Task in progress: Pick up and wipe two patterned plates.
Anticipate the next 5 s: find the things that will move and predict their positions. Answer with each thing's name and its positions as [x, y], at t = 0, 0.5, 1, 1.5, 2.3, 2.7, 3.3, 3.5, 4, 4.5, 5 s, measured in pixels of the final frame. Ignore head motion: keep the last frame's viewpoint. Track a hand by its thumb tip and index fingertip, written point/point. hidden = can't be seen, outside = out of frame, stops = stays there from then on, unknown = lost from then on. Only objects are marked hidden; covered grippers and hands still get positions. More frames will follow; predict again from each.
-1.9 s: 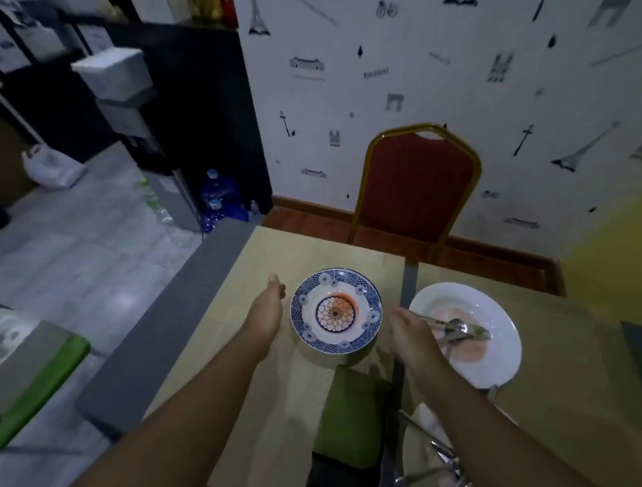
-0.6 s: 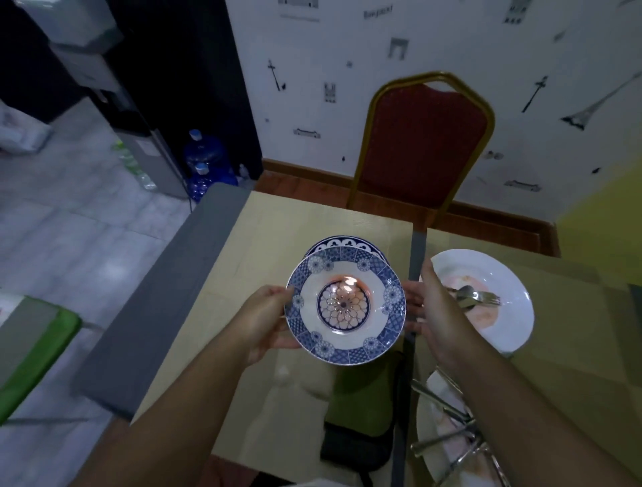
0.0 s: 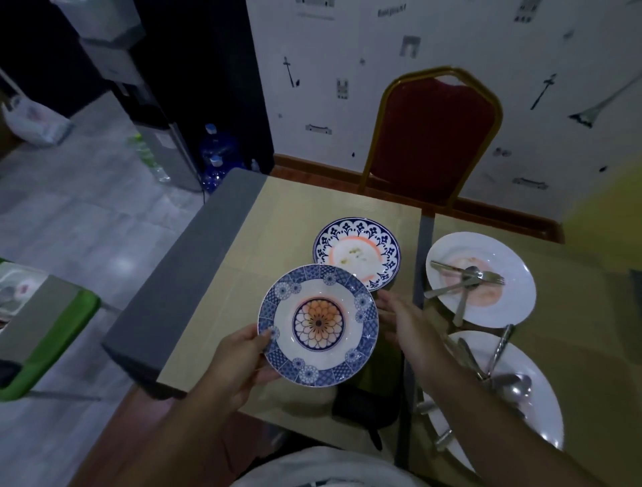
blue floral-patterned plate: [318, 325] [286, 330] [289, 320] [319, 332] [321, 323] [343, 333] [336, 329] [319, 328] [314, 321] [328, 331] [328, 331]
green and black cloth: [373, 387] [362, 342] [368, 345] [337, 342] [350, 347] [328, 356] [325, 358] [353, 355] [345, 350] [342, 339] [354, 380]
left hand: [273, 331]/[283, 328] [244, 338]/[253, 335] [248, 332]/[257, 327] [276, 338]/[289, 333] [277, 334]/[289, 327] [290, 344]/[304, 337] [283, 338]/[298, 334] [272, 338]/[285, 332] [271, 332]/[282, 326] [282, 342]/[295, 334] [281, 339]/[295, 334]
right hand: [387, 293]/[371, 293] [338, 352]/[372, 316] [370, 322]/[379, 301] [327, 314]/[332, 287] [342, 325]/[336, 306] [323, 328]/[317, 302] [318, 336]/[308, 317] [340, 332]/[336, 315] [335, 325]/[330, 307] [336, 306]/[330, 289] [337, 363]/[322, 349]

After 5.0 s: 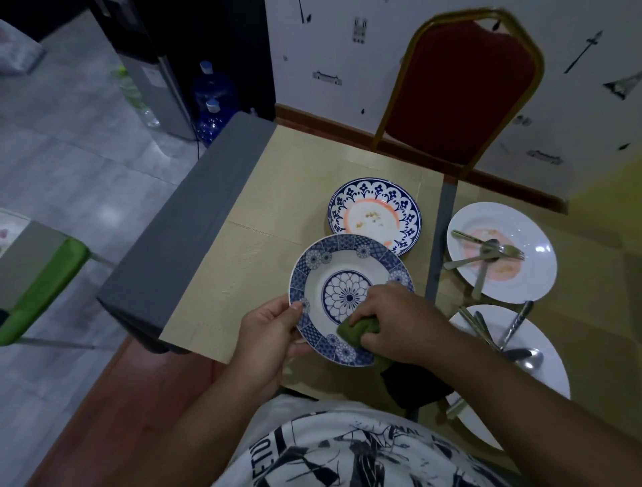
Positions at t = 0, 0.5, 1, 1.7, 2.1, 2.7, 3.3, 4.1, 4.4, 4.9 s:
blue floral-patterned plate: [350, 299] [349, 294] [344, 281] [342, 265] [334, 269] [334, 305] [316, 293] [273, 271] [268, 289] [261, 283]
green and black cloth: [379, 351] [385, 335] [355, 331] [357, 311] [391, 275] [318, 323] [342, 323] [366, 321] [361, 326] [348, 327]
left hand: [301, 305]/[314, 300] [301, 301]/[313, 294] [295, 292]/[307, 290] [308, 309]/[292, 237] [299, 269]/[310, 263] [290, 293]/[307, 294] [273, 288]/[287, 284] [245, 304]/[268, 295] [256, 327]/[266, 323] [252, 344]/[256, 316]
right hand: [361, 332]/[343, 317] [372, 309]/[364, 289] [354, 375]/[339, 295] [352, 312]/[351, 287] [386, 285]/[378, 239] [321, 339]/[303, 304] [342, 334]/[329, 285] [364, 326]/[349, 285] [363, 338]/[347, 291] [353, 335]/[339, 292]

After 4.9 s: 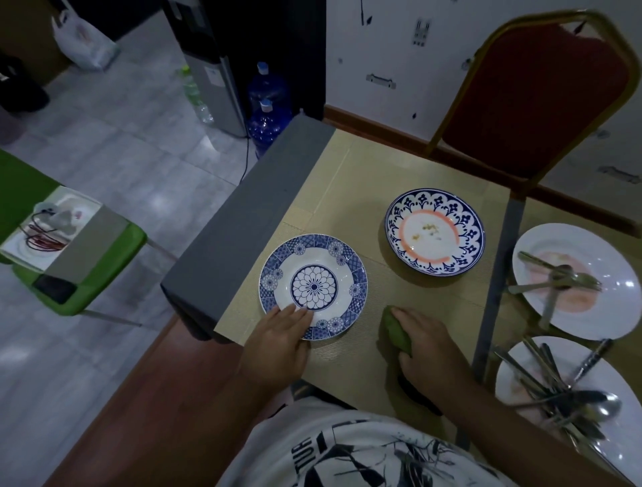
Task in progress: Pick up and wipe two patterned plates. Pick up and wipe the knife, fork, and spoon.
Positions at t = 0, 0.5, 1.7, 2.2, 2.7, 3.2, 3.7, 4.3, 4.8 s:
green and black cloth: [400, 343] [419, 343] outside [605, 455] [607, 447] [621, 459] outside outside [496, 389]
silver table knife: [562, 400] [562, 400] [578, 408] [583, 435] [580, 431] [576, 428] [575, 422] [563, 421] [436, 362]
left hand: [301, 348]/[307, 320] [355, 328]/[353, 295] [545, 412]/[547, 402] [568, 432]/[591, 443] [554, 429]/[576, 438] [565, 436]/[576, 439] [552, 416]/[567, 432] [545, 423]/[562, 430] [430, 372]/[436, 369]
right hand: [406, 352]/[393, 305] [419, 357]/[414, 302] outside outside/[603, 419] [606, 465]/[613, 407] [615, 472]/[628, 415] outside outside [498, 406]/[495, 348]

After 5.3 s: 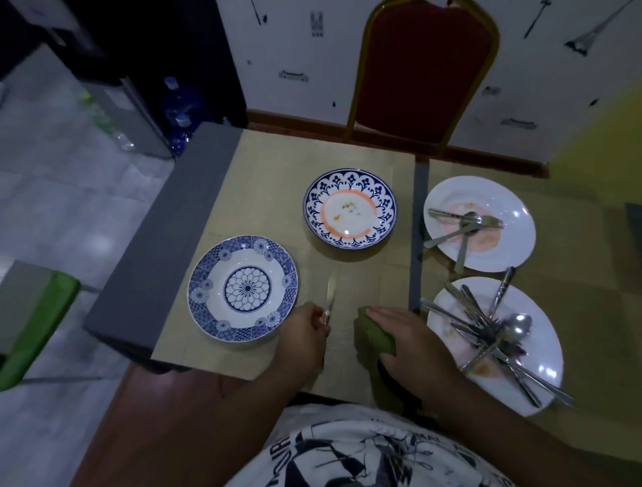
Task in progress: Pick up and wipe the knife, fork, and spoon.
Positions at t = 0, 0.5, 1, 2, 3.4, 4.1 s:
green and black cloth: [379, 341] [364, 339] [372, 334] [544, 395] [547, 357] [540, 359]
silver fork: hidden hidden hidden [493, 355] [471, 347] [464, 342]
left hand: [324, 326]/[325, 318] [309, 361]/[324, 318] [328, 344]/[339, 303] [487, 368]/[483, 353] [472, 357]/[473, 345] [465, 340]/[471, 346]
right hand: [388, 354]/[367, 308] [376, 353]/[357, 308] [380, 345]/[365, 299] [537, 407]/[544, 355] [545, 369]/[550, 320] [546, 373]/[547, 325]

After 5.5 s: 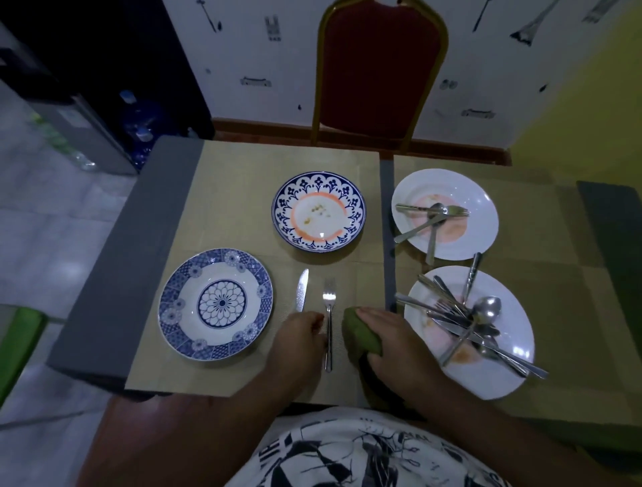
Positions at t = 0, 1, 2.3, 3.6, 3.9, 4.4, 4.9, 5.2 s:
green and black cloth: [362, 339] [354, 338] [527, 367] [486, 331] [481, 346] [494, 347] [492, 339] [496, 337]
silver fork: [329, 326] [327, 312] stops
silver spoon: [469, 328] [469, 328] [481, 325] [455, 343] [450, 353] [445, 347] [448, 343] [451, 337]
left hand: [324, 334]/[328, 332] [295, 356]/[302, 309] [469, 350]/[462, 339] [441, 354]/[456, 353] [434, 365]/[446, 363] [438, 361]/[443, 348] [436, 359]/[453, 352] [442, 350]/[461, 344]
right hand: [375, 355]/[357, 308] [361, 348]/[348, 305] [521, 371]/[522, 326] [494, 353]/[482, 306] [486, 378]/[474, 325] [492, 363]/[492, 313] [501, 338]/[484, 306] [503, 347]/[490, 297]

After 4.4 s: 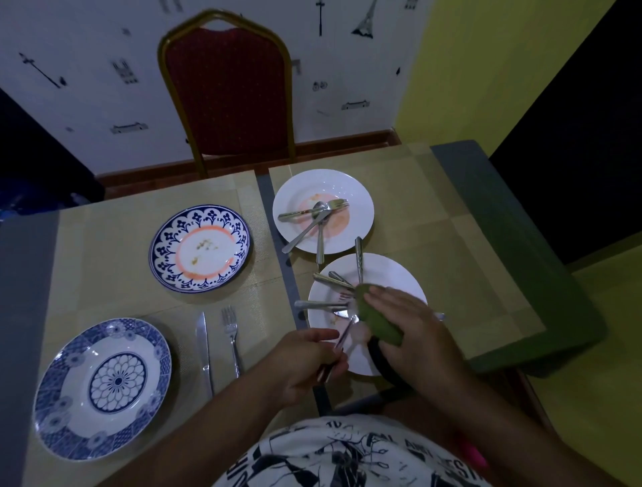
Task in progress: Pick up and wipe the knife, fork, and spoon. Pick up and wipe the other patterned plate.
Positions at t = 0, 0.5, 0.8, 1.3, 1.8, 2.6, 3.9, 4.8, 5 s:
green and black cloth: [378, 323] [381, 315] [379, 313] [403, 307] [363, 320] [311, 340] [287, 333] [222, 266] [224, 263]
silver spoon: [342, 338] [341, 335] [341, 329] [342, 334] [335, 346] [266, 348] stops
left hand: [339, 355]/[343, 340] [335, 354]/[350, 341] [337, 344]/[352, 331] [332, 346]/[347, 337] [334, 350]/[346, 341] [269, 358]/[271, 352] [248, 345]/[233, 313] [174, 268]/[177, 268] [163, 274]/[172, 273]
right hand: [383, 338]/[366, 293] [388, 311]/[366, 287] [388, 319]/[362, 279] [407, 303]/[387, 281] [372, 335]/[343, 315] [323, 349]/[289, 315] [292, 333]/[263, 301] [221, 264]/[205, 237] [219, 259]/[206, 229]

